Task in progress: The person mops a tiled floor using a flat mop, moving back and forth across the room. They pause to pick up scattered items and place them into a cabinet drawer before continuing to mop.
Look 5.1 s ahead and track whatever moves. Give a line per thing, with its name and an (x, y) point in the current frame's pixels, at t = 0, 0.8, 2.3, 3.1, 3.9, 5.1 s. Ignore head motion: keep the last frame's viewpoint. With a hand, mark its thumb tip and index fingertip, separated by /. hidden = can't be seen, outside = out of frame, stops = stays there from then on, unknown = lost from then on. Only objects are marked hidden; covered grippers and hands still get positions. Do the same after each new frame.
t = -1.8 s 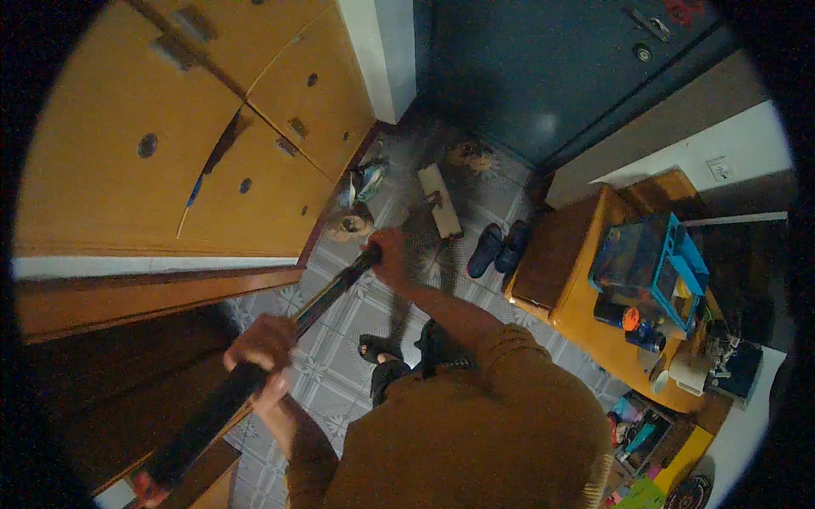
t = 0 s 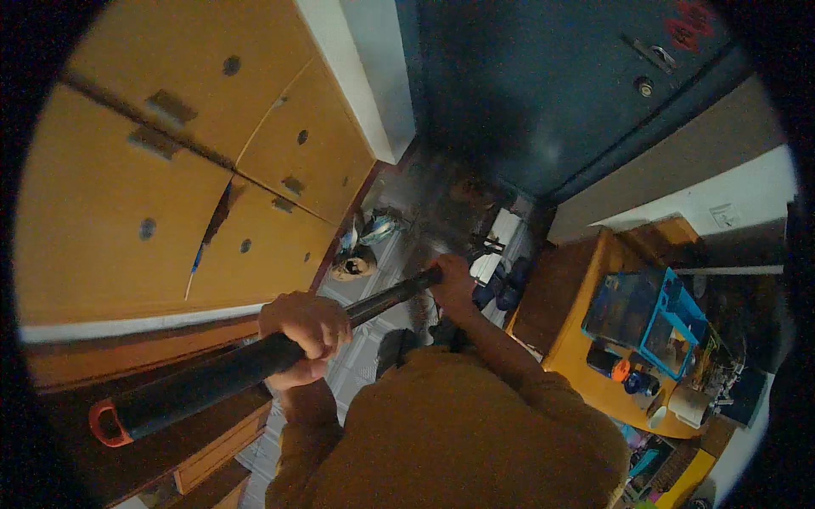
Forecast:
flat mop with black handle and orange loop: (399, 293) (444, 159) (385, 139) (397, 260) (378, 474) (418, 398)
tan lace-up boot: (472, 193) (472, 193) (423, 163) (411, 179) stops
left hand: (317, 367)/(307, 360) (430, 104)/(424, 110) (322, 76)/(317, 78) (339, 297)/(345, 304) outside (404, 473)/(401, 478)
right hand: (424, 279)/(429, 267) (462, 199)/(470, 185) (409, 183)/(405, 179) (411, 252)/(411, 247) (387, 458)/(383, 459) (427, 355)/(426, 352)

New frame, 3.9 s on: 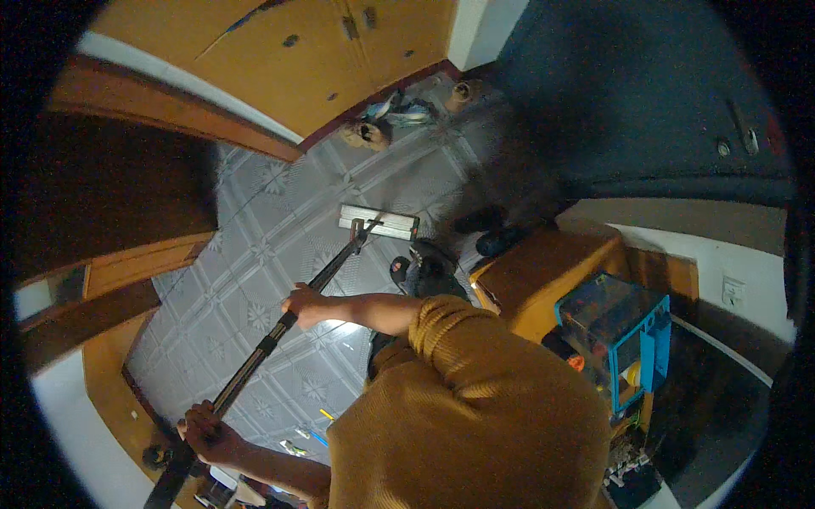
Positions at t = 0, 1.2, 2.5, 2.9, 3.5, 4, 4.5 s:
flat mop with black handle and orange loop: (285, 323) (377, 252) (223, 303) (221, 386) (220, 379) (243, 377) (284, 483)
left hand: (185, 423)/(198, 435) (324, 315)/(316, 322) (168, 376)/(174, 384) (179, 457)/(189, 466) (207, 460)/(214, 456) (235, 436)/(239, 438) outside
right hand: (300, 319)/(296, 318) (401, 229)/(402, 223) (265, 255)/(262, 253) (257, 359)/(253, 355) (239, 323)/(229, 328) (257, 328)/(253, 331) (302, 462)/(298, 461)

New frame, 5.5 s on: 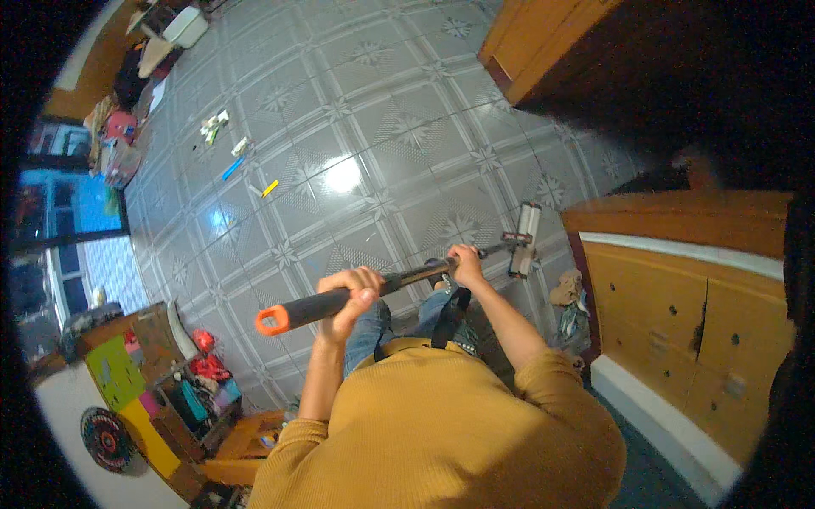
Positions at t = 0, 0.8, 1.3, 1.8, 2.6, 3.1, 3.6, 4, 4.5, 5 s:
flat mop with black handle and orange loop: (423, 272) (201, 379) (349, 394) (212, 371) (208, 407) (233, 408) (127, 335) (131, 339) (273, 366) (264, 293)
left hand: (363, 294)/(352, 302) (148, 481)/(149, 477) (287, 443)/(286, 441) (147, 427)/(146, 425) (130, 430)/(134, 424) (167, 432)/(167, 426) (87, 385)/(87, 383) (81, 376)/(83, 375) (199, 396)/(198, 390) (168, 334)/(168, 330)
right hand: (445, 260)/(448, 257) (228, 346)/(225, 344) (392, 360)/(396, 355) (250, 336)/(250, 332) (252, 381)/(252, 378) (275, 383)/(279, 383) (148, 309)/(148, 306) (164, 316)/(163, 312) (338, 346)/(340, 351) (306, 279)/(309, 270)

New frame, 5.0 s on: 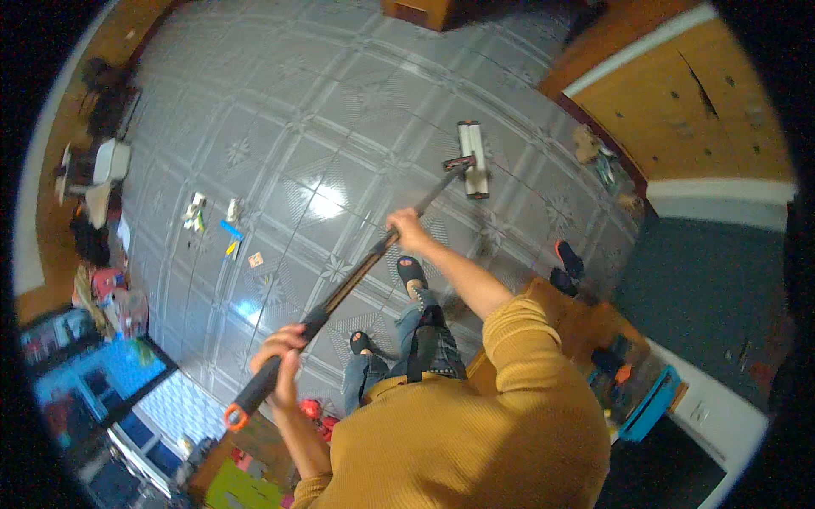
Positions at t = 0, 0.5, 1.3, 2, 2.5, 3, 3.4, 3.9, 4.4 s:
flat mop with black handle and orange loop: (372, 258) (241, 383) (389, 312) (671, 211) (675, 150) (646, 145) (632, 143) (623, 142) (616, 139)
dark blue sneaker with teal trim: (605, 172) (605, 172) (605, 172) (605, 172) (605, 172) (605, 172) (605, 172) (603, 172) (619, 183)
left hand: (295, 359)/(291, 355) (249, 505)/(250, 503) (283, 436)/(265, 414) (680, 192)/(680, 185) (678, 152)/(677, 152) (648, 148)/(645, 146) (632, 145)/(631, 143) (623, 147)/(623, 144) (615, 142)/(615, 139)
right hand: (391, 242)/(390, 230) (257, 348)/(249, 345) (396, 289)/(414, 268) (556, 277)/(554, 279) (585, 269)/(582, 274) (607, 253)/(605, 256) (616, 192)/(616, 193) (607, 185)/(607, 182) (613, 188)/(614, 189)

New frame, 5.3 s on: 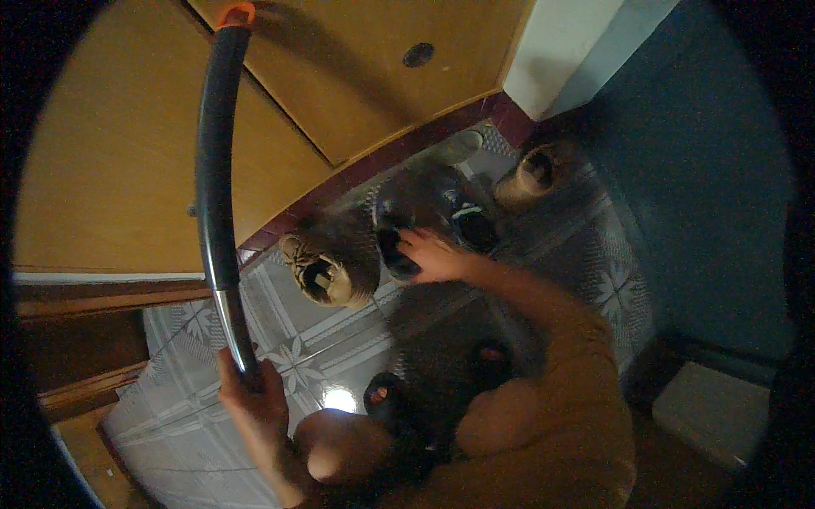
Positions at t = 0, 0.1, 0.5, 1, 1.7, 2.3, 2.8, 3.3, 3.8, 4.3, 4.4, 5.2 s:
flat mop with black handle and orange loop: (242, 354) (241, 353) (233, 348) (230, 359) (244, 353) (265, 358) (272, 361) (254, 350) (258, 348) (264, 350) (264, 350) hidden
tan lace-up boot: (530, 176) (530, 176) (530, 176) (533, 167) (602, 160) stops
tan lace-up boot: (325, 274) (325, 274) (325, 274) (325, 274) (325, 274) (357, 271) (576, 179) (567, 159) (571, 172) stops
dark blue sneaker with teal trim: (463, 213) (463, 213) (476, 209) (478, 205) (478, 205) (478, 205) (478, 205) (478, 205) (481, 197) (524, 168) (524, 164) (527, 188)
dark blue sneaker with teal trim: (397, 230) (416, 236) (433, 231) (438, 228) (438, 228) (438, 228) (438, 228) (438, 228) (443, 225) (487, 189) (489, 188) (493, 199)
left hand: (251, 360)/(239, 352) (252, 361)/(239, 351) (250, 362)/(234, 341) (245, 368)/(230, 351) (256, 363)/(242, 347) (271, 367)/(252, 350) (281, 371)/(271, 357) (279, 370)/(258, 346) (281, 366)/(263, 346) (284, 365)/(267, 354) (289, 368)/(273, 361) unknown
right hand: (414, 274)/(401, 248) (436, 278)/(422, 257) (458, 273)/(458, 248) (489, 170)/(501, 155) (528, 182)/(533, 168) (371, 278)/(367, 245) (580, 202)/(596, 183) (563, 180)/(585, 166) (466, 225)/(474, 196) (505, 197)/(521, 176) (513, 196)/(527, 173) outside

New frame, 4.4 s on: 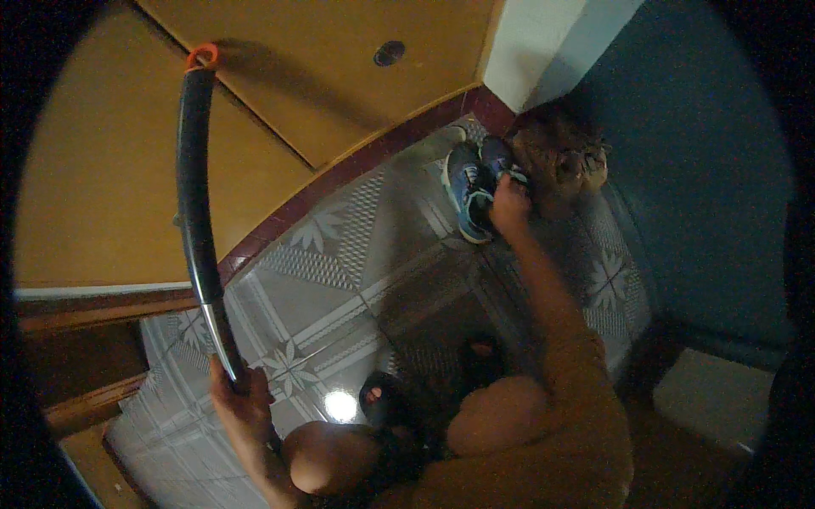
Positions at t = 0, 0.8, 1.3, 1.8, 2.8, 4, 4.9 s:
dark blue sneaker with teal trim: (504, 167) (507, 192) (507, 192) (507, 192) (507, 192) (507, 192) hidden
right hand: (492, 200)/(506, 176) outside unknown

